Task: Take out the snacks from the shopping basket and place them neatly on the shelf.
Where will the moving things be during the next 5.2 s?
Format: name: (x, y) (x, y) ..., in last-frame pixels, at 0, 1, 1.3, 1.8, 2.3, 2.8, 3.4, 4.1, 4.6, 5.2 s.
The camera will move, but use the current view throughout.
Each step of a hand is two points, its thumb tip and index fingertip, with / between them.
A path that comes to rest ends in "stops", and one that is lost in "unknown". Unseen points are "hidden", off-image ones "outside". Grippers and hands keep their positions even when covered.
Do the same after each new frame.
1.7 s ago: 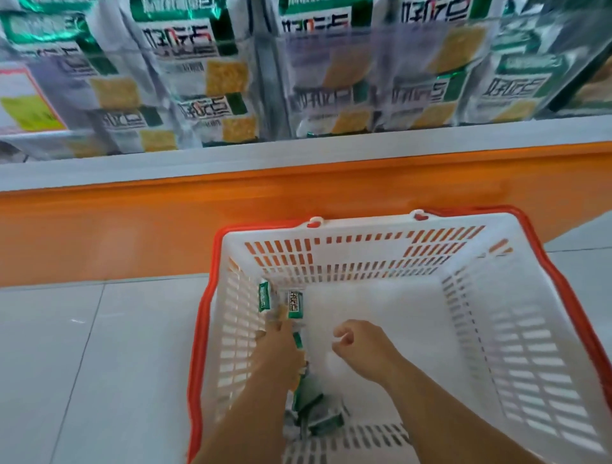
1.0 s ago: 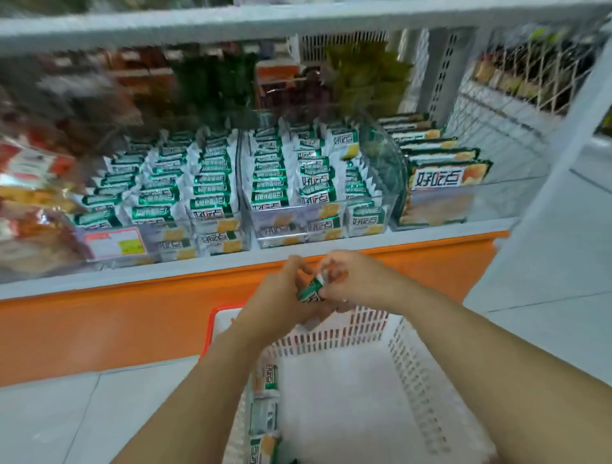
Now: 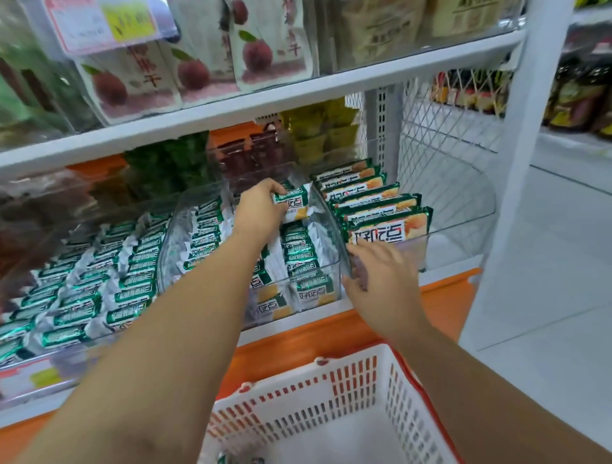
green and white cracker packet: outside outside outside outside outside (276, 389) (277, 342) (312, 282) (296, 212) (297, 220)
left hand: (286, 202)/(282, 192) (230, 339)/(239, 332) outside/(234, 463) outside/(242, 461) outside (244, 406)/(258, 400) (246, 344)/(254, 302) (306, 281)/(295, 224) (289, 207)/(284, 194) (295, 216)/(290, 211)
right hand: (340, 269)/(347, 236) (262, 359)/(251, 347) outside/(261, 451) outside outside/(286, 460) (281, 417)/(250, 357) (265, 340)/(271, 313) (313, 294)/(308, 260) (336, 284)/(347, 242) (336, 283)/(348, 240)

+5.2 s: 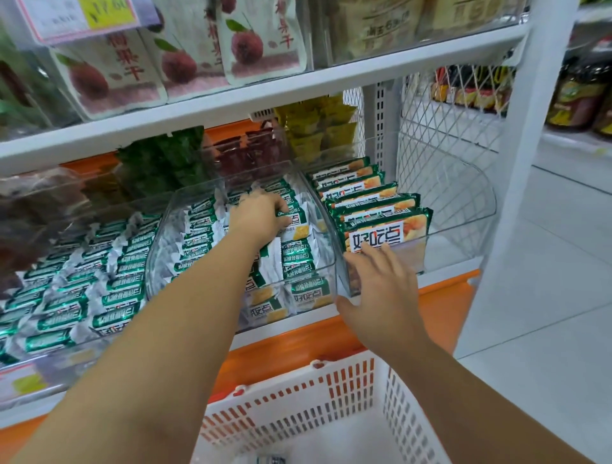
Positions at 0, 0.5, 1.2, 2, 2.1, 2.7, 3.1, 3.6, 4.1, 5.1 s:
green and white cracker packet: (293, 220) (286, 231) (286, 231) (286, 231) (286, 231) hidden hidden hidden hidden hidden
green and white cracker packet: (271, 460) (271, 460) outside (279, 409) (270, 396) (268, 260) (297, 219) (297, 229) (287, 240) (287, 240)
left hand: (290, 216)/(286, 210) (218, 371)/(228, 369) outside/(257, 461) (248, 421)/(252, 411) (243, 407)/(243, 386) (262, 261)/(255, 237) (295, 216)/(286, 199) (294, 224)/(283, 205) (229, 408)/(239, 396) outside
right hand: (331, 286)/(344, 242) (286, 381)/(282, 369) outside (278, 413)/(252, 367) (264, 394)/(235, 348) (326, 290)/(333, 243) (335, 283)/(336, 249) (347, 273)/(337, 259) (279, 442)/(278, 422) outside

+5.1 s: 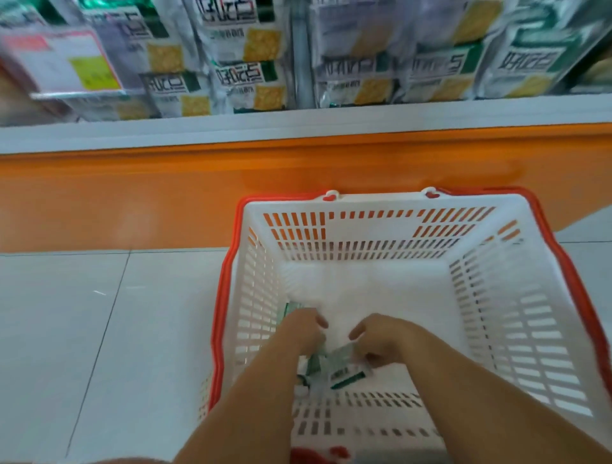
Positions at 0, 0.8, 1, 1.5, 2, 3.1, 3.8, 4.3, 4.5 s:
green and white cracker packet: (346, 367) (586, 9) outside outside outside outside stops
green and white cracker packet: (301, 367) (301, 367) (301, 367) hidden hidden hidden hidden (342, 286) (393, 236)
left hand: (321, 333)/(328, 323) (584, 55)/outside outside outside outside outside (302, 344)/(298, 332) (343, 301)/(331, 260) (388, 258)/(382, 203)
right hand: (356, 360)/(353, 346) outside outside outside outside (539, 87)/(517, 60) (354, 322)/(354, 307) (347, 282)/(350, 262) (370, 237)/(381, 207)

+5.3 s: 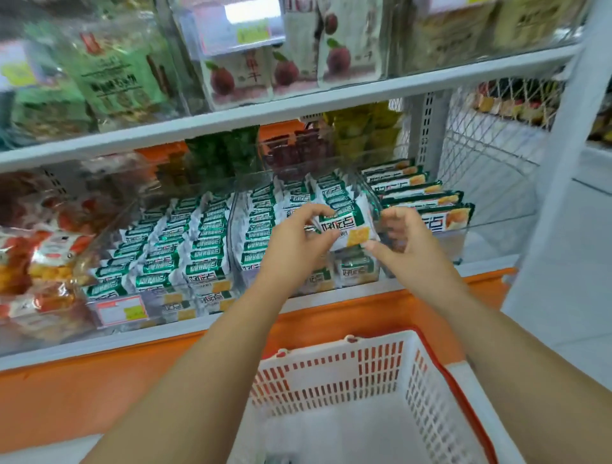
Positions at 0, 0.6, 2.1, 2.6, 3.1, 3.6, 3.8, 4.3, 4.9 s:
green and white cracker packet: hidden hidden outside (284, 361) (309, 288) (350, 235) (349, 229) (352, 239) (357, 238)
left hand: (340, 228)/(338, 214) (346, 228)/(340, 215) outside (281, 365)/(282, 352) (306, 303)/(297, 283) (317, 251)/(311, 225) (303, 272)/(303, 240) (299, 287)/(303, 251) (263, 444)/(267, 419)
right hand: (363, 240)/(374, 214) (385, 257)/(388, 223) outside/(302, 451) (287, 333)/(293, 356) (315, 290)/(320, 258) (354, 235)/(354, 222) (352, 229)/(346, 215) (352, 238)/(343, 227) (317, 390)/(317, 378)

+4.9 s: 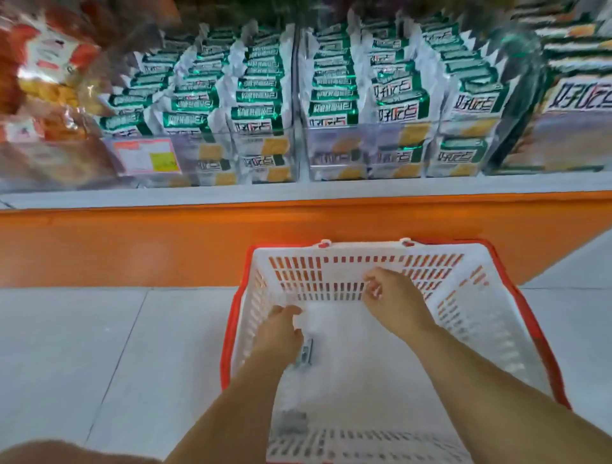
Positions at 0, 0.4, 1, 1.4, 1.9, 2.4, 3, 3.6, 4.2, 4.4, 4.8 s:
green and white cracker packet: (303, 351) (307, 344) (345, 282) (491, 129) (535, 48) (489, 84) (479, 95) (477, 117) (482, 120) stops
green and white cracker packet: (290, 422) (290, 422) (290, 422) (290, 422) (290, 422) (290, 422) (290, 422) (290, 422) (290, 422) (290, 422) (305, 383)
left hand: (296, 324)/(300, 304) (312, 361)/(307, 333) (335, 262)/(344, 270) (430, 116)/(423, 135) (459, 144)/(458, 118) (459, 129)/(441, 110) (467, 105)/(468, 76) (463, 124)/(456, 114) (357, 206)/(377, 178) (303, 305)/(312, 291) (314, 430)/(304, 408)
right hand: (363, 287)/(363, 276) (351, 341)/(356, 323) (351, 278)/(339, 234) (486, 133)/(497, 97) (537, 52)/(549, 13) (499, 83)/(502, 65) (494, 101)/(494, 79) (504, 122)/(504, 116) (418, 195)/(410, 178) (363, 318)/(361, 297) (344, 371)/(347, 355)

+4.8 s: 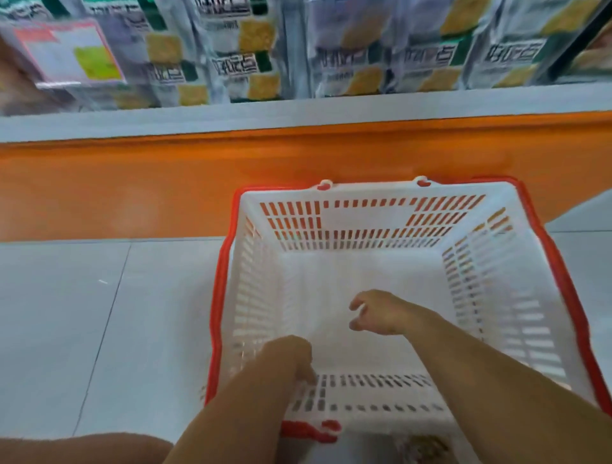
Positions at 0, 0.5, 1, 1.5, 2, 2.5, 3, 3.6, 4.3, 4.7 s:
green and white cracker packet: (307, 340) (334, 278) hidden hidden hidden outside outside outside outside outside
left hand: (315, 376)/(305, 354) (327, 251)/(331, 255) (392, 37)/(381, 82) unknown
right hand: (346, 321)/(349, 304) (349, 270)/(335, 251) (416, 121)/(412, 53) unknown

